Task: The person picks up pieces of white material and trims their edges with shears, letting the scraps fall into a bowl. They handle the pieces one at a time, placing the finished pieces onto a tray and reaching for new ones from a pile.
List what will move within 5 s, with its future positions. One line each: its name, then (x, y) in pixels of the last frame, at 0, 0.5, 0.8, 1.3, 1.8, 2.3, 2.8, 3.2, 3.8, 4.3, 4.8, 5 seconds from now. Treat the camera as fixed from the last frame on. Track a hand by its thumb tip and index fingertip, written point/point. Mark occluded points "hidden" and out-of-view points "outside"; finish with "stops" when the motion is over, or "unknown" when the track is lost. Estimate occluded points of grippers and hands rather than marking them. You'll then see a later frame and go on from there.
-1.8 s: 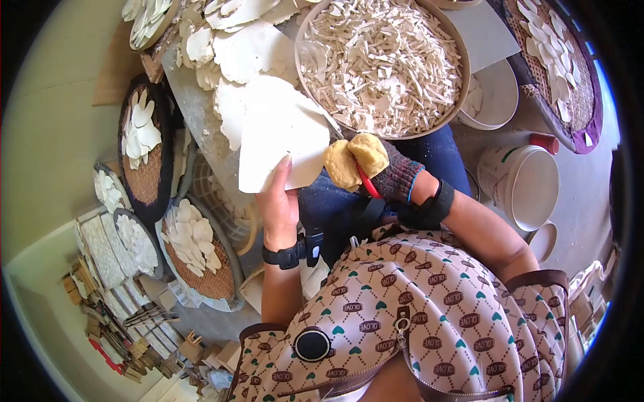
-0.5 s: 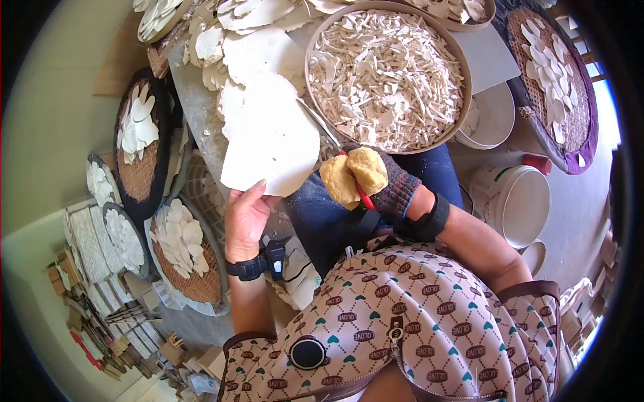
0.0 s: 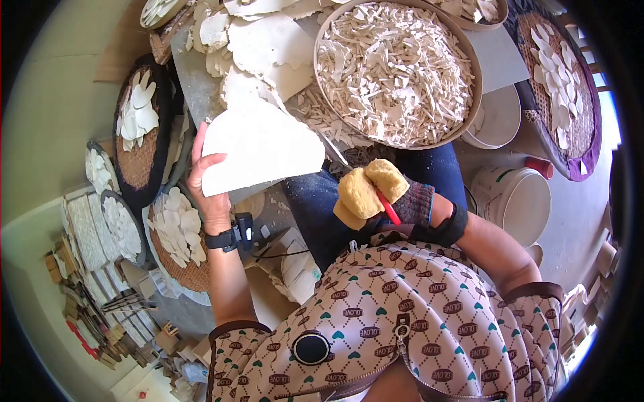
red-handled shears with yellow padding: (360, 181) (358, 177) (361, 177) (371, 154) (370, 155) (369, 166) (367, 168) (381, 187) (411, 143) (431, 128) (452, 95) hidden
large smooth white slice: (260, 149) (266, 151) (267, 150) (263, 125) (304, 158) (290, 156) (276, 162) (248, 155) (363, 208) (390, 185) (422, 160) hidden
left hand: (221, 159)/(228, 160) (228, 159)/(234, 163) (228, 158)/(233, 159) (250, 162)/(246, 145) (290, 199)/(280, 176) (279, 190)/(238, 164) (258, 192)/(224, 156) (218, 167)/(199, 146) (341, 176)/(334, 126) (315, 193)/(323, 173) (298, 170)/(303, 160) (296, 173)/(302, 169)
right hand: (373, 183)/(357, 180) (355, 195)/(340, 185) (376, 179)/(356, 182) (364, 166)/(356, 171) (352, 183)/(348, 161) (357, 188)/(358, 180) (361, 174)/(352, 180) (373, 200)/(372, 200) (405, 179)/(399, 150) (421, 170)/(416, 134) (439, 114)/(430, 96) outside

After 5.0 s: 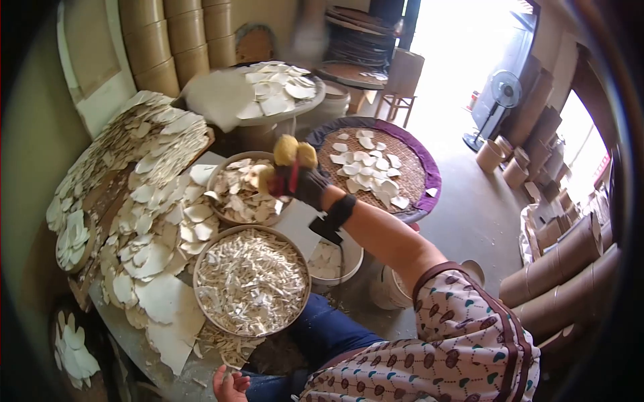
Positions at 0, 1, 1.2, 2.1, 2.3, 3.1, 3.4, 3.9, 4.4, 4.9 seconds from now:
red-handled shears with yellow padding: (290, 166) (394, 221) (443, 187) (543, 138) (453, 199) (422, 136) (386, 123) (365, 124) (327, 257) (290, 352)
left hand: (227, 374)/(229, 371) (221, 386)/(217, 375) (218, 385)/(214, 374) (245, 391)/(243, 379) (245, 393)/(243, 380) (225, 392)/(224, 378) (254, 380)/(247, 365) (231, 357)/(229, 347) (144, 317)/(141, 312) (130, 298)/(131, 303)
right hand: (280, 170)/(272, 176) (386, 228)/(380, 217) (433, 192)/(428, 182) (537, 208)/(537, 190) (490, 223)/(488, 200) (346, 225)/(344, 215) (355, 213)/(353, 205) (374, 200)/(374, 191) (345, 248)/(338, 241) (291, 350)/(286, 356)

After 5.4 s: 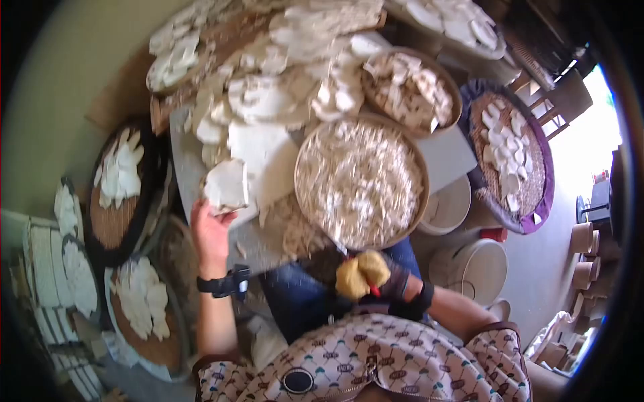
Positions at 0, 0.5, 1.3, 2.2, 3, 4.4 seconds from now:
red-handled shears with yellow padding: (354, 265) (335, 265) (322, 268) stops
small rough-edged white slice: (225, 186) (292, 247) (275, 240) (276, 240) (280, 236) (275, 239)
left hand: (208, 202)/(210, 192) (291, 260)/(274, 247) (275, 246)/(251, 234) (276, 248)/(248, 232) (281, 245)/(258, 229) (272, 242)/(259, 226)
right hand: (359, 269)/(344, 276) (330, 276)/(322, 271) (319, 285)/(313, 277) (321, 284)/(315, 274) (318, 289)/(317, 281) (316, 286)/(313, 276)

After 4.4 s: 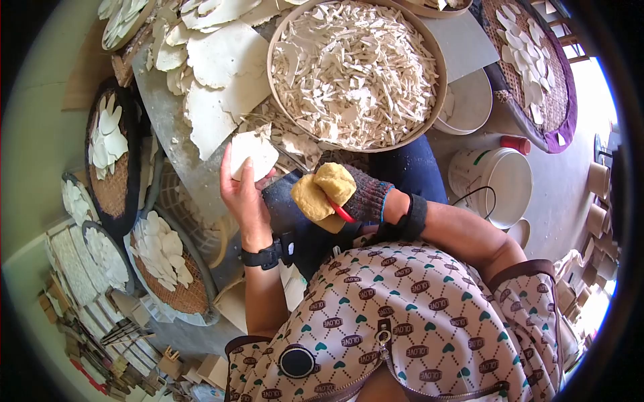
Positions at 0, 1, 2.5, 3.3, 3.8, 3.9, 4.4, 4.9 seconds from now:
red-handled shears with yellow padding: (316, 181) (323, 180) (350, 187) (324, 189) (327, 191) (327, 193) (330, 194) (334, 169)
small rough-edged white slice: (253, 156) (272, 156) hidden hidden hidden hidden hidden hidden
large jagged white slice: (210, 119) (210, 119) (210, 119) (201, 120) (163, 113) (180, 95) (208, 118) (208, 118)
small rounded white slice: hidden hidden hidden hidden hidden (213, 115) (220, 114) (246, 138)
left hand: (249, 160)/(232, 144) (266, 158)/(261, 138) (276, 152)/(279, 131) (194, 115)/(197, 113) (167, 150)/(156, 135) (194, 151)/(196, 129) (218, 130)/(196, 127) (233, 150)/(229, 134)
right hand: (314, 207)/(309, 194) (315, 190)/(313, 197) (348, 201)/(345, 200) (333, 217)/(323, 204) (333, 213)/(322, 202) (333, 216)/(322, 204) (331, 215)/(324, 198) (332, 173)/(322, 186)

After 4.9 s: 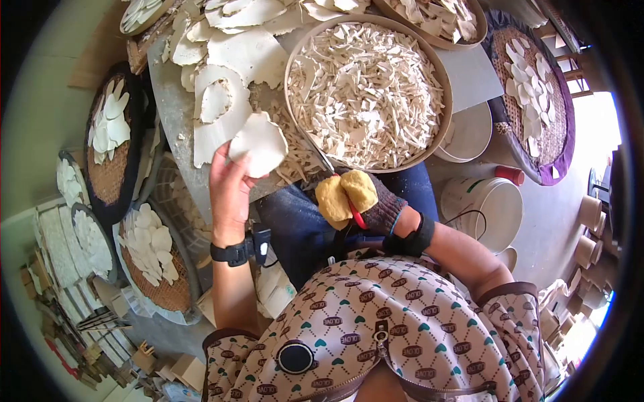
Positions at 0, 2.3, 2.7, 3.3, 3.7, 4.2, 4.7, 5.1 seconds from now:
red-handled shears with yellow padding: (339, 185) hidden (350, 193) (334, 192) (335, 186) (335, 184) (328, 191) (332, 192)
small rounded white slice: (259, 145) hidden (298, 166) (279, 164) (287, 166) (286, 162) (282, 167) (284, 173)

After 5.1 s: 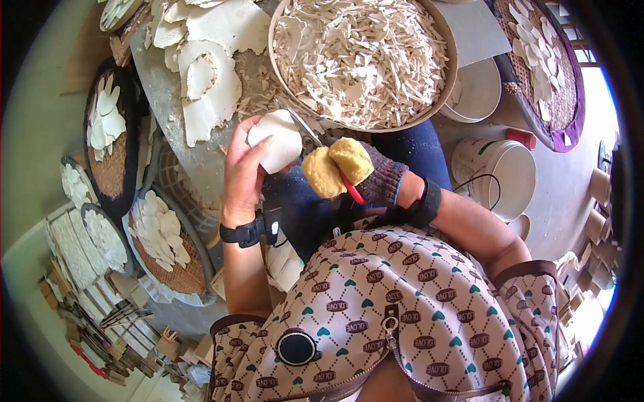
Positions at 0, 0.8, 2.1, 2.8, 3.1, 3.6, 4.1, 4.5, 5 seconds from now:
red-handled shears with yellow padding: (328, 157) (337, 162) (345, 172) (322, 150) (315, 154) (323, 155) (320, 157) (319, 158) (297, 173)
small oval brown-edged white slice: (201, 75) (201, 75) (201, 75) (234, 112) (252, 131) (264, 130) (265, 129) (275, 133) (246, 161)
left hand: (271, 139)/(267, 116) (276, 134)/(271, 112) (250, 70)/(251, 60) (223, 126)/(216, 114) (243, 140)/(221, 129) (260, 134)/(239, 118) (260, 133)/(243, 114) (262, 147)/(251, 124) (239, 178)/(224, 156)
right hand: (326, 169)/(317, 170) (332, 181)/(330, 184) (348, 197)/(343, 191) (322, 151)/(311, 175) (309, 176)/(304, 175) (314, 175)/(309, 173) (321, 187)/(313, 171) (320, 177)/(309, 166) (311, 197)/(296, 184)

